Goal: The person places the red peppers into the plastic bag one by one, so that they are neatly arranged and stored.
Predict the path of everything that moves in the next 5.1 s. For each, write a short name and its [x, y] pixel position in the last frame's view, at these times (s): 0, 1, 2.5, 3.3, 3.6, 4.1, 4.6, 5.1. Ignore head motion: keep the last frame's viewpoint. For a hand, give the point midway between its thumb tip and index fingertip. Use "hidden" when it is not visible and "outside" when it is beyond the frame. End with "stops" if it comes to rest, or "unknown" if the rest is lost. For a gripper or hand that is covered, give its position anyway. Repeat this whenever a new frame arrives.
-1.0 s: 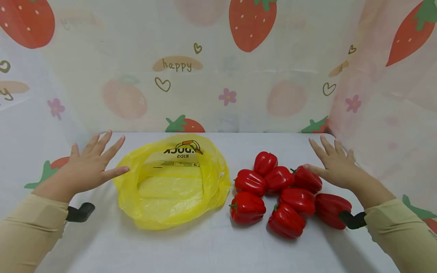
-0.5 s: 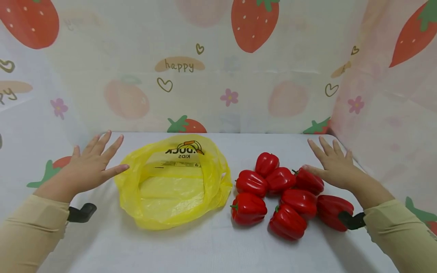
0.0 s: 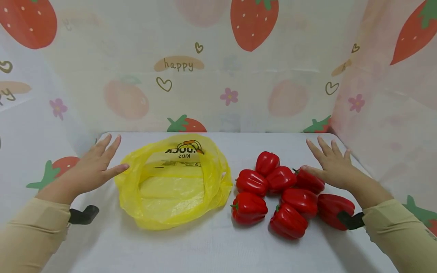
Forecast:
left hand: [128, 152] [127, 154] [134, 167] [136, 169] [136, 170] stops

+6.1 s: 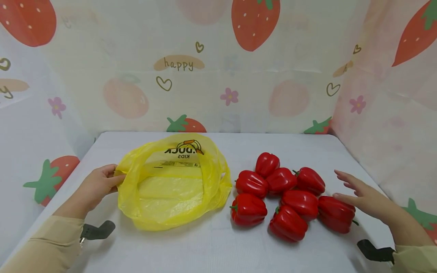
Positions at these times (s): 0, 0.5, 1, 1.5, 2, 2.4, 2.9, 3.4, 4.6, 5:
red bell pepper: [337, 214] [337, 214] [336, 213] [337, 208] [339, 204] [341, 196] [333, 181] [315, 167] [262, 158] [244, 155]
right hand: [323, 180] [327, 194] [327, 203] [329, 201] [333, 196] [334, 188] [327, 176] [311, 165] [261, 155] [244, 153]

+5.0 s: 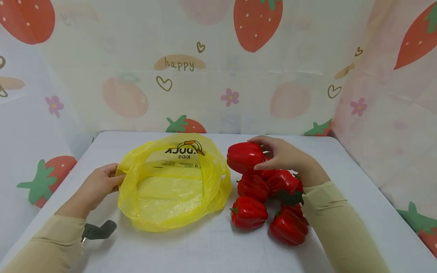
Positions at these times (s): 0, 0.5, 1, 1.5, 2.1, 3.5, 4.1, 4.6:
red bell pepper: [245, 158] [223, 159] [196, 162] [178, 166] [167, 170] [159, 174] stops
right hand: [245, 155] [224, 156] [199, 158] [183, 162] [171, 165] [164, 166] [166, 165] [167, 166]

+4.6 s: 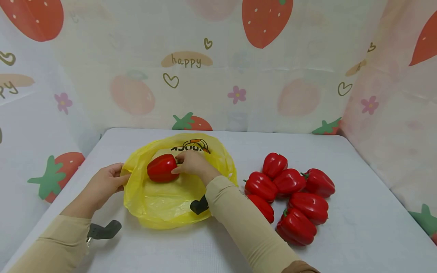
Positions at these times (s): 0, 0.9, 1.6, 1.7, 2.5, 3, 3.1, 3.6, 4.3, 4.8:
right hand: [174, 164] [178, 157] [190, 141] [192, 139] [235, 126] [262, 127] [268, 128] [294, 142] [311, 165] [310, 173]

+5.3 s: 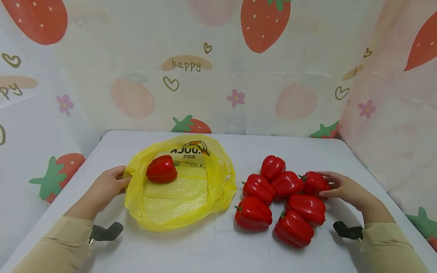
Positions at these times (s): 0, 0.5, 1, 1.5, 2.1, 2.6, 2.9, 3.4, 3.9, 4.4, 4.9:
red bell pepper: [315, 184] [316, 185] [317, 184] [319, 177] [308, 161] [282, 150] [263, 147] [232, 149] [207, 153] [183, 163] [165, 173]
left hand: [141, 172] [141, 172] [142, 172] [141, 172] [141, 172] [139, 171] [139, 170] [137, 170] [133, 168] [131, 167] [130, 166]
right hand: [308, 180] [308, 180] [310, 178] [315, 171] [305, 156] [280, 146] [262, 143] [234, 144] [209, 147] [187, 156] [170, 166]

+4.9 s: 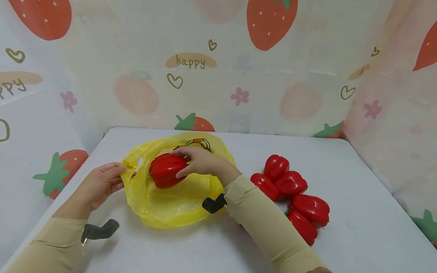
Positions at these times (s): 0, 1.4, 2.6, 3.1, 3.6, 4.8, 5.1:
red bell pepper: [169, 171] [167, 182] [165, 178] stops
right hand: [174, 164] [174, 175] [174, 168] [187, 160] [212, 154] [241, 183] [246, 189]

